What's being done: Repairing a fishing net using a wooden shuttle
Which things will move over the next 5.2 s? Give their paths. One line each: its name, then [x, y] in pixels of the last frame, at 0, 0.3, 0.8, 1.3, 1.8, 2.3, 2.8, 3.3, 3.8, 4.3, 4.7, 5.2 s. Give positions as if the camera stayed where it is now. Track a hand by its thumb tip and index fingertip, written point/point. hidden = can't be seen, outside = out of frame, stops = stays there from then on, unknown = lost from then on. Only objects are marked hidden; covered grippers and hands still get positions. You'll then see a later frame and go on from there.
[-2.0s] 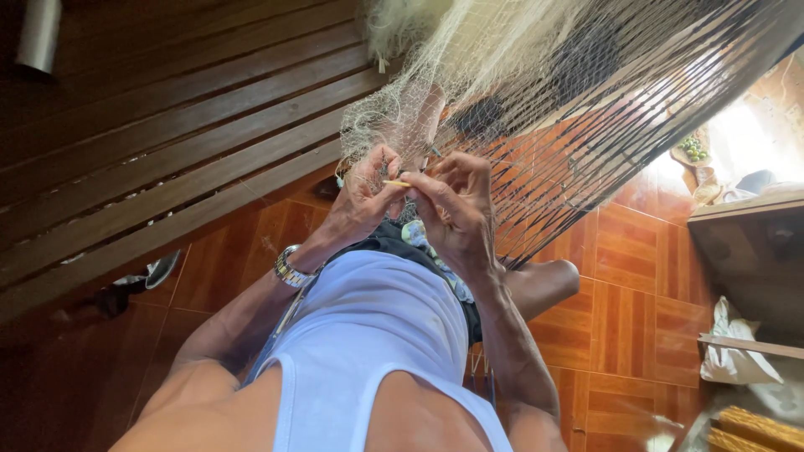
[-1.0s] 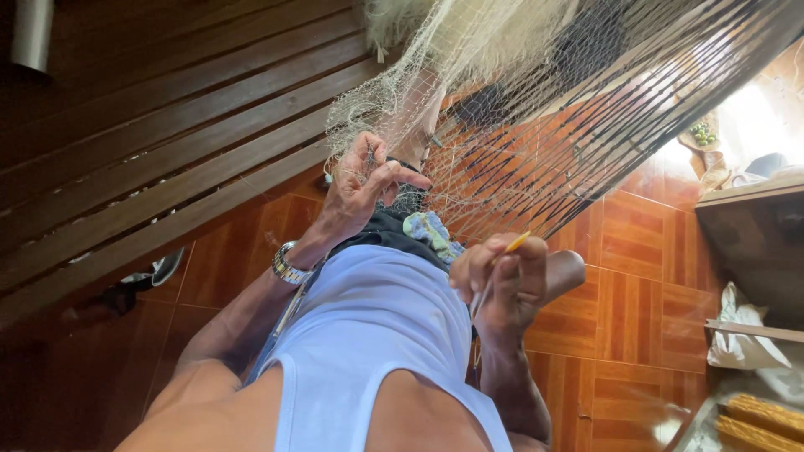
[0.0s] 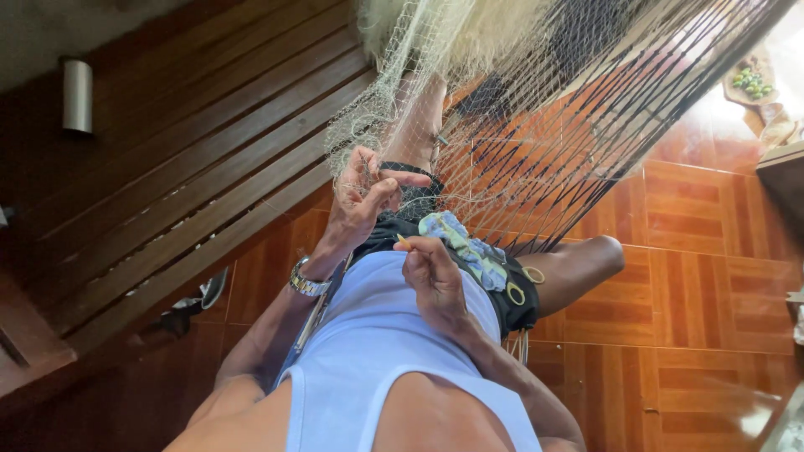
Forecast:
wooden netting shuttle: [404, 241] [432, 236] [400, 252] [395, 255] [411, 252] [417, 244] [454, 252] [438, 258] [469, 244] [444, 251] [432, 263] [416, 303]
pale mesh fishing net: [421, 94] [424, 99] [421, 107] [421, 104] [428, 107] [424, 101] [406, 102] [424, 105] [430, 103] [443, 77] [426, 93] [427, 115]
left hand: [393, 179]/[375, 172] [399, 182]/[380, 178] [404, 185]/[384, 180] [404, 185]/[383, 182] [405, 192]/[384, 183] [408, 194]/[386, 181] [400, 181]/[383, 177] [414, 186]/[402, 183] [410, 182]/[395, 180] [415, 183]/[399, 183] [417, 186]/[400, 184] [426, 186]/[403, 185]
right hand: [414, 255]/[398, 245] [421, 247]/[422, 212] [394, 254]/[383, 249] [392, 253]/[382, 251] [402, 246]/[387, 237] [405, 237]/[395, 219] [443, 248]/[428, 224] [431, 257]/[415, 237] [460, 243]/[452, 230] [431, 249]/[423, 242] [437, 256]/[427, 264] [420, 303]/[406, 308]

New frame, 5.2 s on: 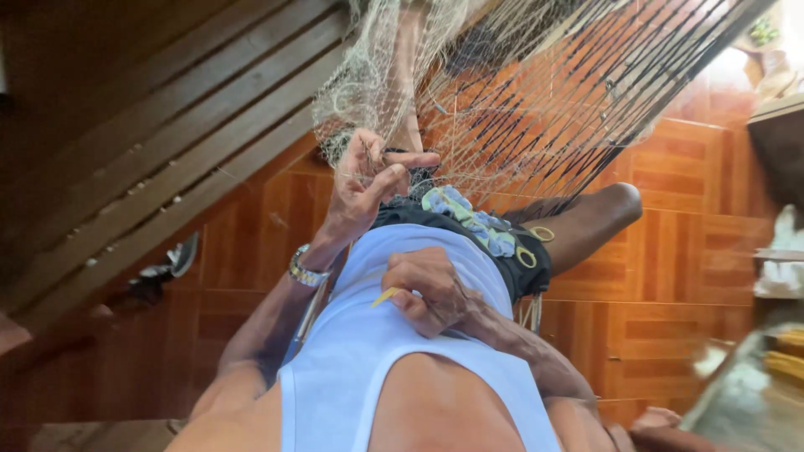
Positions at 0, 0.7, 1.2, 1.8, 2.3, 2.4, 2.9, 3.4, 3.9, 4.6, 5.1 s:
wooden netting shuttle: [391, 294] [345, 280] [259, 274] [269, 281] [315, 295] [307, 302] [271, 310] [285, 296] [378, 234] [345, 256] [354, 239]
pale mesh fishing net: [402, 78] [314, 86] [283, 63] [284, 98] [326, 151] [331, 153] [344, 144] [355, 123] [334, 117] [333, 121] [332, 113]
left hand: [403, 161]/[378, 160] [331, 151]/[301, 150] [284, 151]/[251, 126] [288, 172]/[260, 153] [313, 199]/[287, 188] [316, 203]/[288, 189] [353, 211]/[301, 189] [328, 171]/[300, 169] [310, 159]/[287, 162] stops
right hand: [394, 296]/[382, 297] [347, 277]/[335, 275] [256, 269]/[258, 273] [270, 279]/[267, 282] [320, 300]/[309, 291] [314, 306]/[302, 297] [292, 305]/[271, 306] [304, 284]/[283, 285] [377, 247]/[372, 231] [353, 267]/[345, 256] [361, 255]/[350, 246]

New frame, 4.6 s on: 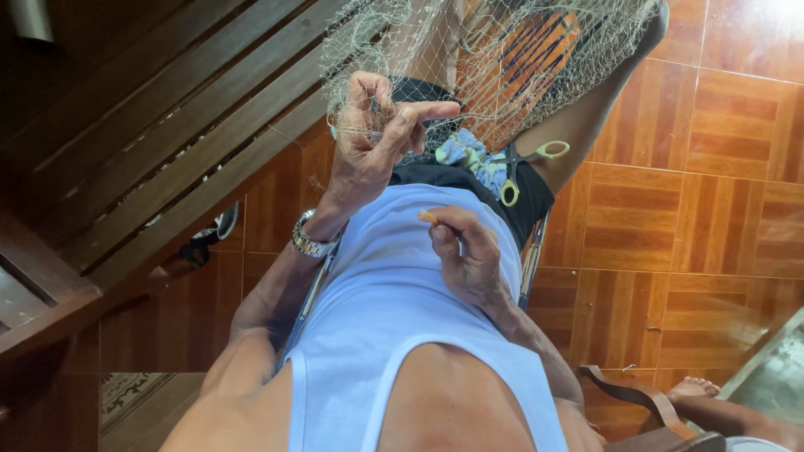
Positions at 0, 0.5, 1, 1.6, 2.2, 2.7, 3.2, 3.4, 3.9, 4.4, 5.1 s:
wooden netting shuttle: [430, 218] [436, 200] [432, 201] [472, 197] [465, 195] [448, 198] [428, 214] [420, 217] [446, 216] [488, 197] [499, 183]
pale mesh fishing net: [440, 60] [439, 51] [449, 49] [451, 51] [442, 58] [441, 59] [452, 53] [455, 51] [449, 53] [436, 52] [432, 39]
left hand: [407, 110]/[383, 113] [404, 110]/[377, 114] [407, 111]/[378, 112] [412, 112]/[385, 113] [407, 113]/[380, 117] [421, 119]/[384, 116] [438, 114]/[391, 109] [432, 99]/[382, 106] [395, 99]/[370, 106] [390, 105]/[368, 109] [391, 106]/[367, 106]
right hand: [440, 230]/[429, 218] [445, 217]/[430, 207] [440, 217]/[427, 211] [459, 203]/[458, 179] [447, 198]/[436, 186] [433, 198]/[428, 210] [417, 210]/[417, 215] [411, 214]/[412, 217] [428, 212]/[426, 208] [470, 190]/[458, 192] [478, 181]/[466, 182]

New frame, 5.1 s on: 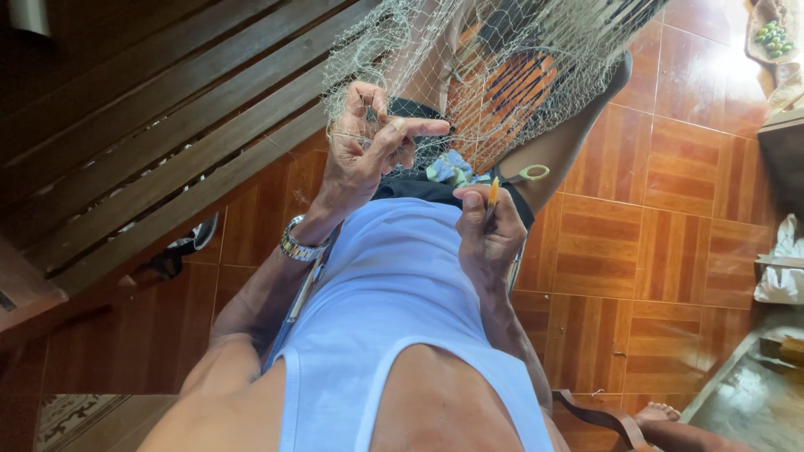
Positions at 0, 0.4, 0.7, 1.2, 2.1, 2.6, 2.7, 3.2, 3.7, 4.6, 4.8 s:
wooden netting shuttle: [492, 197] [503, 185] [513, 179] [517, 179] [472, 173] [452, 198] [459, 193] [452, 195] [457, 186] [468, 126] [464, 129]
left hand: [401, 121]/[378, 119] [402, 119]/[389, 114] [403, 119]/[388, 114] [403, 116]/[385, 112] [398, 115]/[381, 113] [398, 112]/[380, 111] [398, 114]/[380, 112] [397, 113]/[381, 112] [397, 115]/[381, 113] [417, 129]/[387, 119] [420, 131]/[391, 120]
right hand: [474, 194]/[461, 195] [490, 185]/[470, 184] [492, 178]/[474, 177] [520, 195]/[510, 176] [481, 177]/[471, 174] [460, 204]/[451, 197] [466, 199]/[459, 190] [461, 199]/[453, 196] [463, 191]/[453, 186] [496, 129]/[476, 118] [493, 132]/[472, 121]

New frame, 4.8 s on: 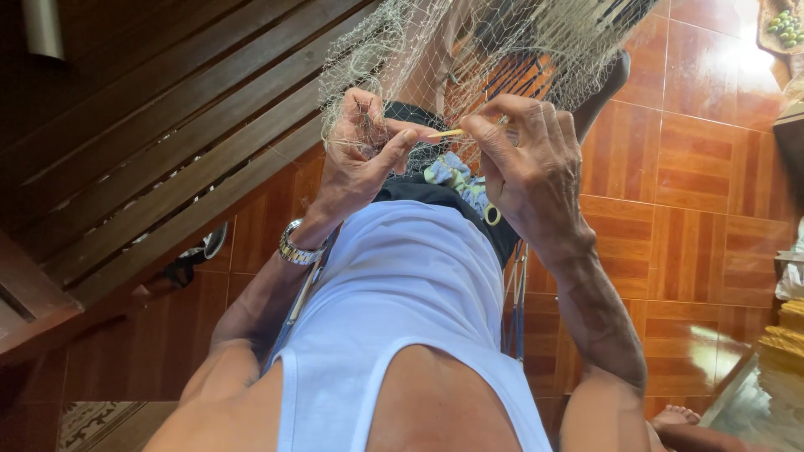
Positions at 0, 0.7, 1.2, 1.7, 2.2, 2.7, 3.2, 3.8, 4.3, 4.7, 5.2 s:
wooden netting shuttle: [455, 132] [417, 161] [427, 158] [385, 209] [315, 298] [285, 338] [418, 210] [625, 120] [517, 250] [450, 133] [431, 136]
left hand: [412, 135]/[383, 125] [421, 145]/[391, 134] [417, 145]/[385, 135] [413, 143]/[388, 139] [420, 149]/[374, 131] [407, 135]/[368, 129] [402, 137]/[378, 134] [397, 131]/[363, 138] [397, 128]/[364, 134] [403, 130]/[366, 136] [404, 134]/[368, 141]
right hand: [483, 133]/[462, 123] [431, 165]/[424, 145] [419, 174]/[408, 172] [372, 248]/[366, 252] [310, 290]/[306, 302] [305, 316]/[284, 320] [432, 209]/[415, 199] [639, 132]/[668, 117] [525, 250]/[499, 243] [478, 144]/[458, 123] [451, 132]/[439, 126]

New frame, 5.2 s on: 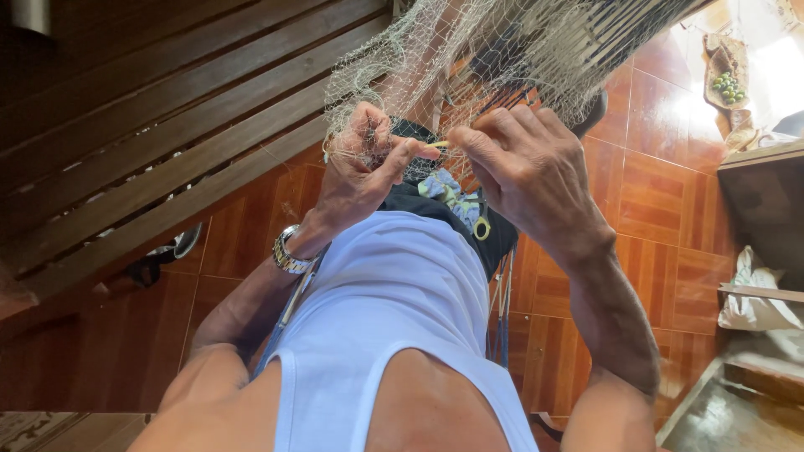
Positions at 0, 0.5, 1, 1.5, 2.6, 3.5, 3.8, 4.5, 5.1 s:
wooden netting shuttle: [443, 144] [428, 157] [443, 228] [528, 261] [463, 213] [438, 229] [448, 233] [440, 166] [445, 166]
pale mesh fishing net: [442, 73] [442, 73] [440, 77] [438, 85] [442, 87] [444, 84] [444, 84] [448, 88] [452, 88]
left hand: [416, 141]/[381, 145] [416, 147]/[383, 147] [419, 148]/[392, 145] [412, 151]/[389, 148] [406, 152]/[386, 149] [426, 162]/[421, 151] [416, 144]/[391, 141] [406, 138]/[390, 156] [417, 144]/[406, 154]
right hand: [463, 142]/[451, 136] [425, 174]/[424, 135] [431, 231]/[424, 208] [548, 319]/[557, 298] [445, 209]/[430, 193] [420, 219]/[409, 192] [430, 222]/[414, 185] [450, 180]/[443, 166] [452, 172]/[444, 163]

